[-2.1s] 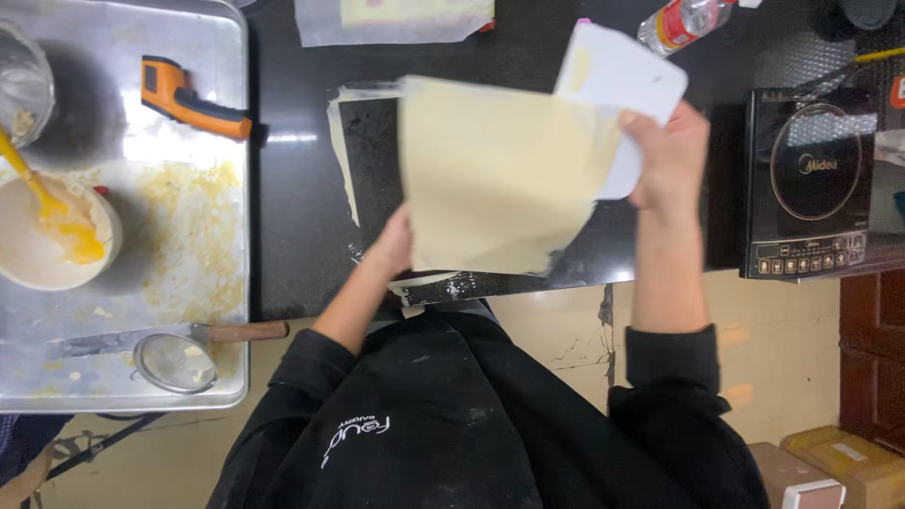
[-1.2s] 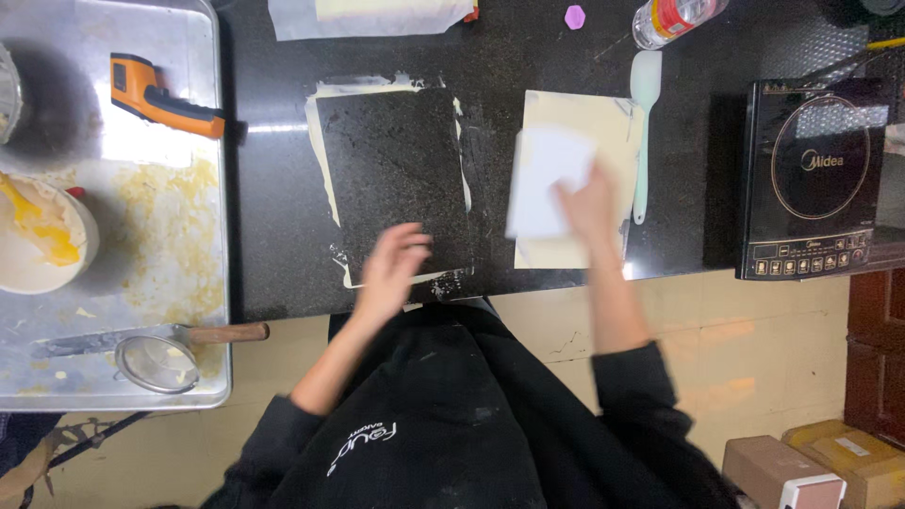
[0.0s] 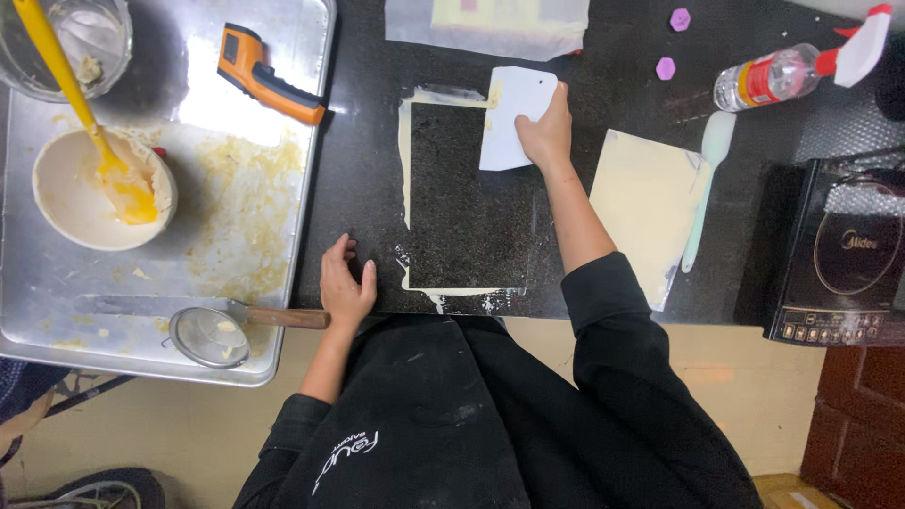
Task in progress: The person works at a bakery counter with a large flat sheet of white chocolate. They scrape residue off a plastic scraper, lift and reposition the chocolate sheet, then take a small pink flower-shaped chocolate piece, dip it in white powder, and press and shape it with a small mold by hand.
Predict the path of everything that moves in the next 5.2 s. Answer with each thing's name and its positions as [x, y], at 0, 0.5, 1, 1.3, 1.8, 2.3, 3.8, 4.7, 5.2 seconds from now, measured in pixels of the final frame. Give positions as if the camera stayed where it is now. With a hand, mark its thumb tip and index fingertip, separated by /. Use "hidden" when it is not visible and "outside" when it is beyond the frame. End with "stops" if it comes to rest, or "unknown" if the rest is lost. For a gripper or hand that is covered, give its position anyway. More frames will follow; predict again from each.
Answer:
white plastic scraper: [515, 119] [448, 90] [423, 171] [425, 231] [424, 304] [460, 314] [465, 290] [529, 282] [314, 221]
left hand: [369, 262]/[346, 235] [375, 273]/[345, 244] [368, 282]/[335, 257] [363, 284]/[328, 261] [362, 281]/[328, 261] [362, 281]/[330, 261] [376, 280]/[344, 261] [377, 290]/[349, 272] [350, 332]/[350, 316]
right hand: [521, 113]/[541, 84] [453, 85]/[453, 27] [423, 171]/[397, 126] [423, 234]/[387, 207] [417, 285]/[391, 298] [456, 297]/[430, 311] [465, 282]/[432, 280] [530, 283]/[513, 272] [333, 220]/[315, 205]

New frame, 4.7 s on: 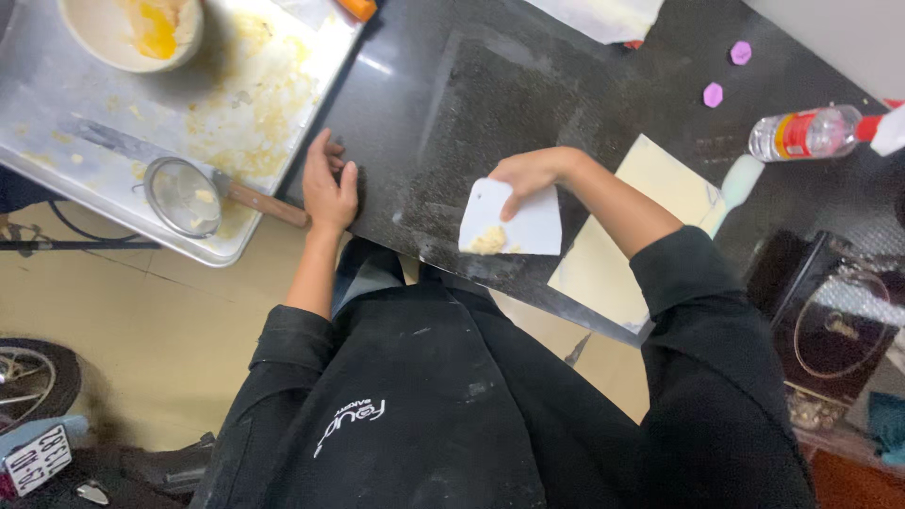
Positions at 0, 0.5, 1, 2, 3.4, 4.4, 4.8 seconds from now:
white plastic scraper: [511, 219] [368, 59] [217, 64] [245, 70] [322, 101] [142, 152] [93, 167]
left hand: [352, 164]/[329, 131] [307, 191]/[314, 177] outside outside [13, 33]/[20, 15] [59, 204]/[47, 189] outside
right hand: [511, 218]/[498, 206] [330, 56]/[317, 34] [112, 67]/[52, 38] [142, 53]/[100, 28] [246, 68]/[236, 35] [48, 167]/[43, 129] [153, 185]/[157, 148]

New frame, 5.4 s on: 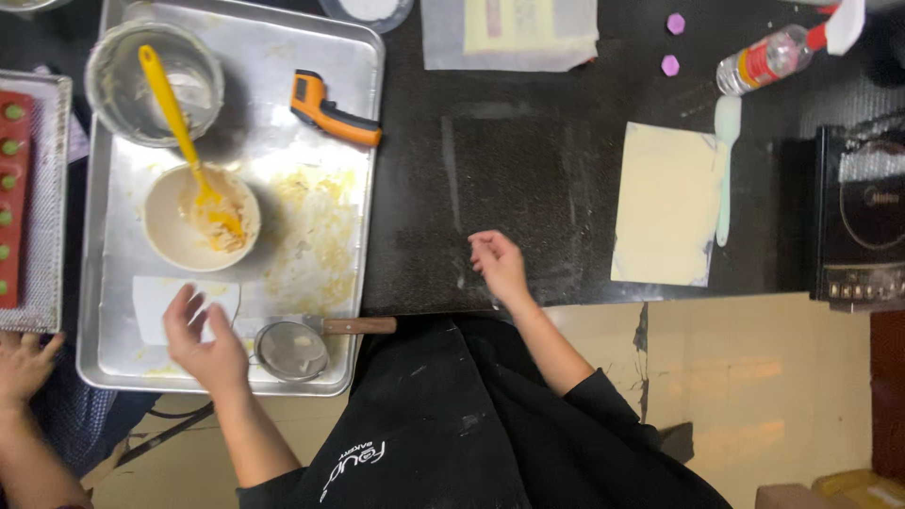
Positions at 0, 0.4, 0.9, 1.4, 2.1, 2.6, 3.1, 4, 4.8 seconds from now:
white chocolate sheet: [666, 204] [666, 204] [666, 204] [673, 206] [687, 213] [684, 225] [591, 203] [527, 195] [533, 192]
left hand: [214, 307]/[188, 288] [442, 236]/[445, 222] [580, 241]/[583, 232] [593, 247]/[595, 238] [655, 226]/[657, 233] [662, 235]/[657, 242] [576, 233]/[573, 236] [509, 228]/[506, 231] [502, 206]/[518, 201]
right hand: [476, 243]/[470, 241] [708, 257]/[714, 254] [759, 244]/[755, 237] [747, 246]/[741, 245] [769, 242]/[760, 241] [762, 259]/[762, 259] [666, 233]/[664, 234] [601, 222]/[596, 225] [617, 203]/[602, 201]

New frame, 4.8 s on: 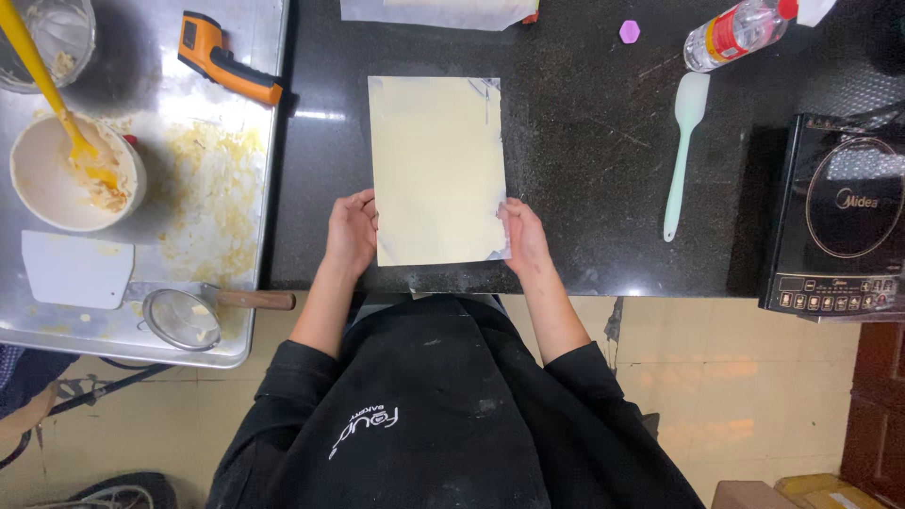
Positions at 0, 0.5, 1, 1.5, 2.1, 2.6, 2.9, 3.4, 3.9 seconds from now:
white chocolate sheet: [438, 170] [432, 156] [422, 152] [411, 184] [442, 153] [432, 156] [430, 158] [434, 180] [423, 178]
left hand: [359, 185]/[388, 179] [343, 161]/[395, 145] unknown
right hand: [508, 189]/[492, 186] [508, 185]/[477, 180] [477, 194]/[457, 202] [446, 253]/[424, 265] [496, 285]/[479, 288] [491, 303]/[478, 316] [489, 306]/[484, 324] [552, 231]/[522, 235] [572, 202]/[553, 178]

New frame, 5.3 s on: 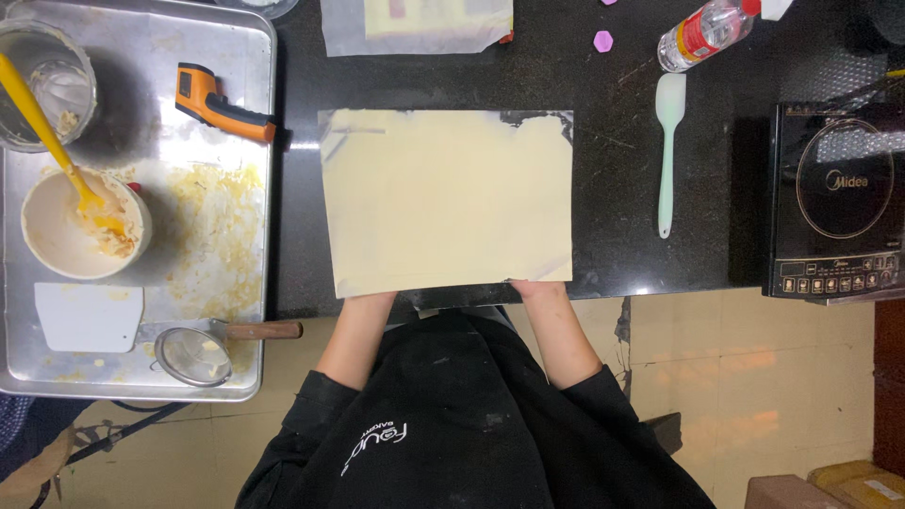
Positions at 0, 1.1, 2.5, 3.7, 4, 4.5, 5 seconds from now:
right hand: [540, 207]/[517, 186] [567, 197]/[532, 168] [500, 198]/[467, 177] [536, 173]/[519, 169] [549, 168]/[546, 158] [587, 140]/[574, 136] [454, 209]/[454, 157]

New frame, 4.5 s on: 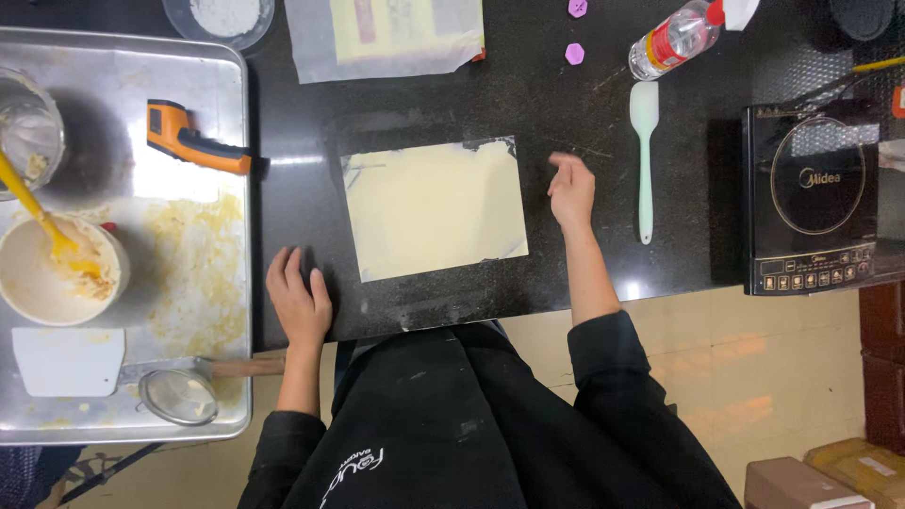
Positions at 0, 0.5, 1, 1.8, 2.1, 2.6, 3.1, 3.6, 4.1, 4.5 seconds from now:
small pink-purple stamp mold: [574, 54] [574, 54] [574, 54] [574, 54] [574, 54] [574, 54] [553, 101] [547, 92] stops
small pink-purple stamp mold: [577, 7] [577, 7] [577, 7] [577, 7] [577, 7] [577, 7] [577, 7] [577, 7] outside [556, 57]
left hand: [316, 270]/[297, 249] [329, 267]/[294, 245] [329, 270]/[294, 248] [326, 275]/[291, 253] [326, 273]/[291, 251] [332, 260]/[298, 239] stops
right hand: [563, 159]/[550, 155] [437, 233]/[434, 184] [435, 237]/[430, 191] [434, 241]/[427, 202] [439, 232]/[431, 197] [559, 43]/[571, 7] [567, 78]/[557, 62] [531, 91]/[543, 67] outside [571, 23]/[549, 17]

